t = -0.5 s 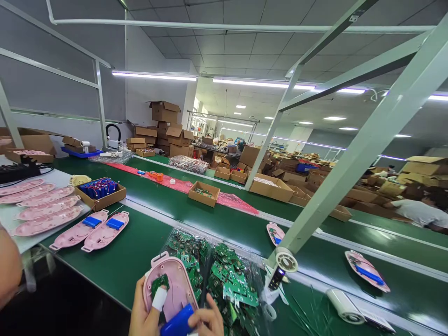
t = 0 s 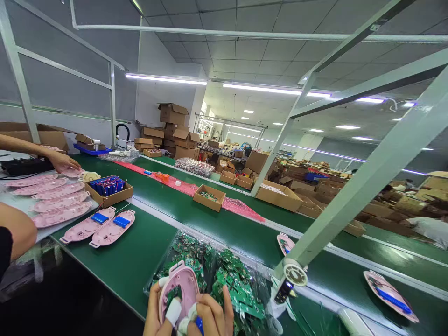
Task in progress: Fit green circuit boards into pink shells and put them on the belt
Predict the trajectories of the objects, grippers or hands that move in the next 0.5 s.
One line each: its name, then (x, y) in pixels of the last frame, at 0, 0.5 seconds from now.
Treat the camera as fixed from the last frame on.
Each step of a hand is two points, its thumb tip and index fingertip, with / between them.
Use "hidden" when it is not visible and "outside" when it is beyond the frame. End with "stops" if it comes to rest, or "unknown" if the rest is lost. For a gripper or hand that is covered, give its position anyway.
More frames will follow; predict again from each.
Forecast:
pink plastic shell: (179, 297) (164, 280)
green circuit board: (173, 296) (153, 277)
left hand: (176, 294)/(167, 282) (155, 271)/(147, 264)

